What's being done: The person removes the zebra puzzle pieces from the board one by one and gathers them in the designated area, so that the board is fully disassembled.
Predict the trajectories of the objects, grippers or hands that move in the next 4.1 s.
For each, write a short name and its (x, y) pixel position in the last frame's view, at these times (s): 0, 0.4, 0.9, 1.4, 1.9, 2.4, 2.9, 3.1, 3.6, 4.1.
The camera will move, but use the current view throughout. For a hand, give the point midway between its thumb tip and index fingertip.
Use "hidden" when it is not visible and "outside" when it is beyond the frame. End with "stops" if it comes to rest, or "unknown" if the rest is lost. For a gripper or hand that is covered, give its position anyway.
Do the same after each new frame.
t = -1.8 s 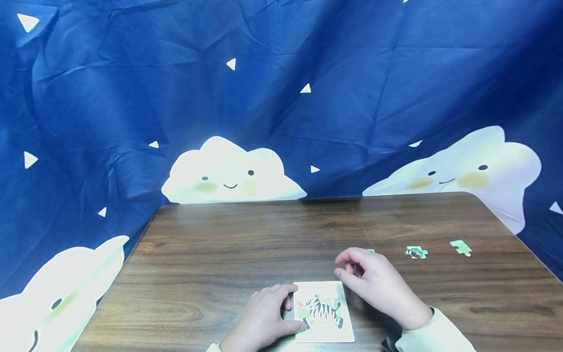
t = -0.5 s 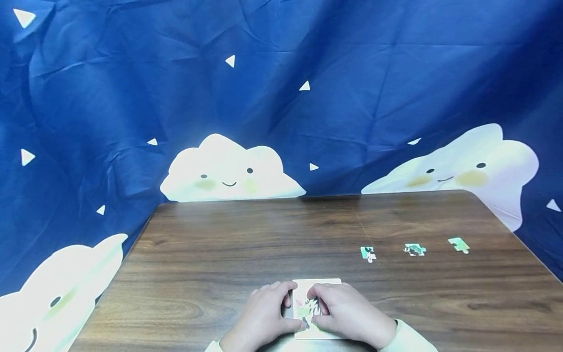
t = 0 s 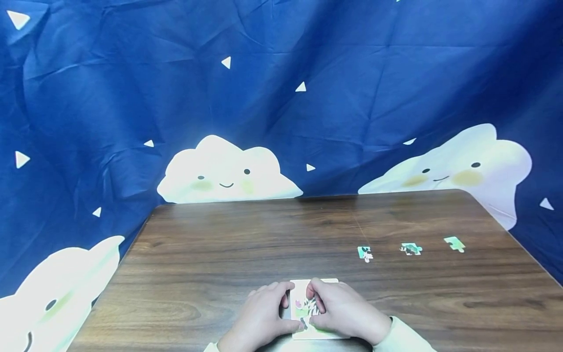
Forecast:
pink and green puzzle piece: (304, 306) (303, 308) (303, 306) (305, 303) (306, 299) (312, 298) (321, 301) (325, 302) (342, 303) (357, 298)
right hand: (317, 310) (317, 307) (316, 305) (314, 300) (316, 297) (323, 298) (331, 301) (336, 302) (352, 300) (368, 296)

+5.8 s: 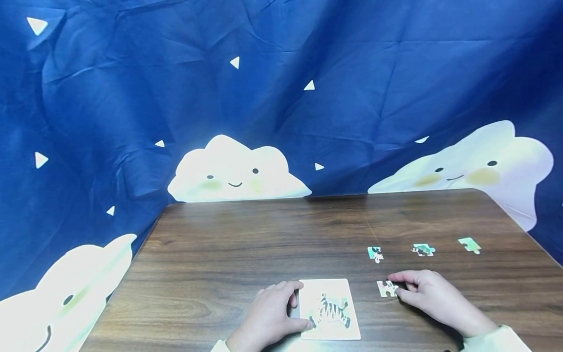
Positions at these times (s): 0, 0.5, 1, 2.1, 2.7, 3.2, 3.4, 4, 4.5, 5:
right hand: (397, 284) (398, 281) (403, 266) (362, 278) (339, 295) (333, 298) (335, 301) (332, 301) (338, 303) (332, 310)

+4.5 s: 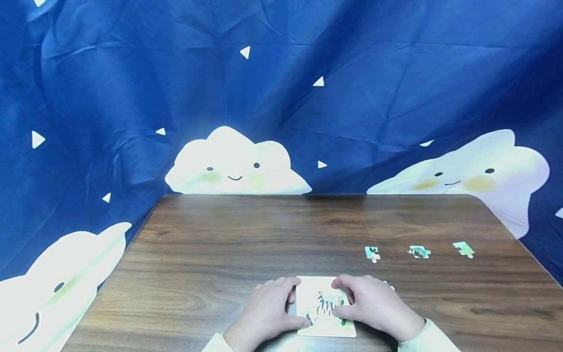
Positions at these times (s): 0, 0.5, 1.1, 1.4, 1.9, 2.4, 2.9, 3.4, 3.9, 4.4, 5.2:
zebra-striped puzzle piece: (325, 304) (325, 304) (325, 304) (324, 304) (324, 303) (325, 303) (328, 302) (334, 301) (344, 298) (354, 293) (373, 291)
right hand: (337, 300) (331, 307) (331, 307) (330, 305) (332, 301) (332, 303) (335, 301) (344, 299) (355, 298) (364, 296) (382, 293)

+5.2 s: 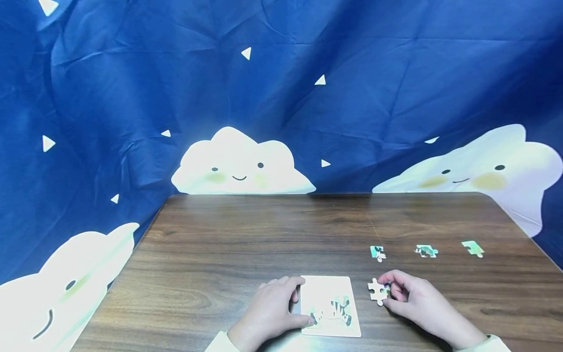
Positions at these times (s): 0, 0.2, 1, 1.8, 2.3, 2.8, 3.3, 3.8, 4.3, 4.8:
zebra-striped puzzle piece: (378, 291) (384, 292) (401, 287) (400, 288) (400, 288) (413, 285) (420, 284) (409, 285) (416, 284) (439, 281)
right hand: (387, 293) (392, 293) (405, 285) (405, 285) (406, 285) (422, 284) (428, 283) (416, 284) (425, 284) (447, 280)

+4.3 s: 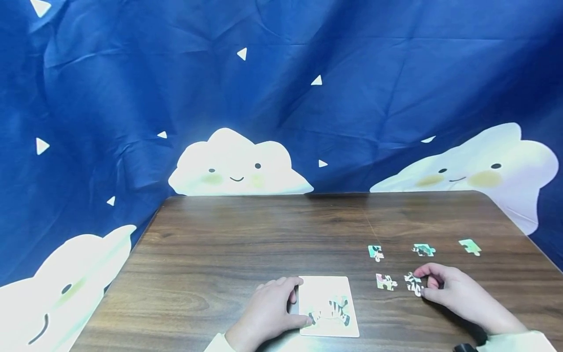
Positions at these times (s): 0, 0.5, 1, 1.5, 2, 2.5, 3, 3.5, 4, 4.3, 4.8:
zebra-striped puzzle piece: (414, 284) (437, 280) stops
right hand: (423, 283) (445, 279) (447, 269) (424, 262) (399, 273) (370, 293) (355, 303) (352, 297) (350, 292) stops

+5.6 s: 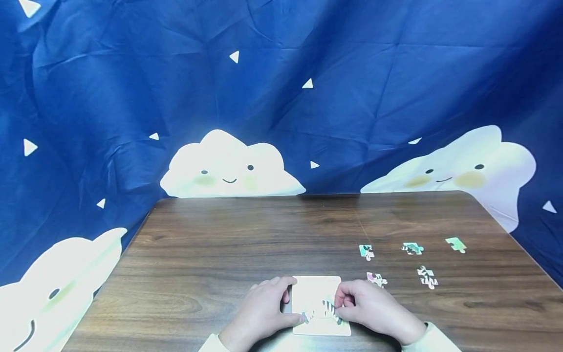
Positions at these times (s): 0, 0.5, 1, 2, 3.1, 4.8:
green and striped puzzle piece: (331, 304) (331, 304) (333, 304) (334, 302) (340, 297) (410, 269)
right hand: (342, 308) (340, 307) (342, 304) (340, 305) (348, 294) (416, 266)

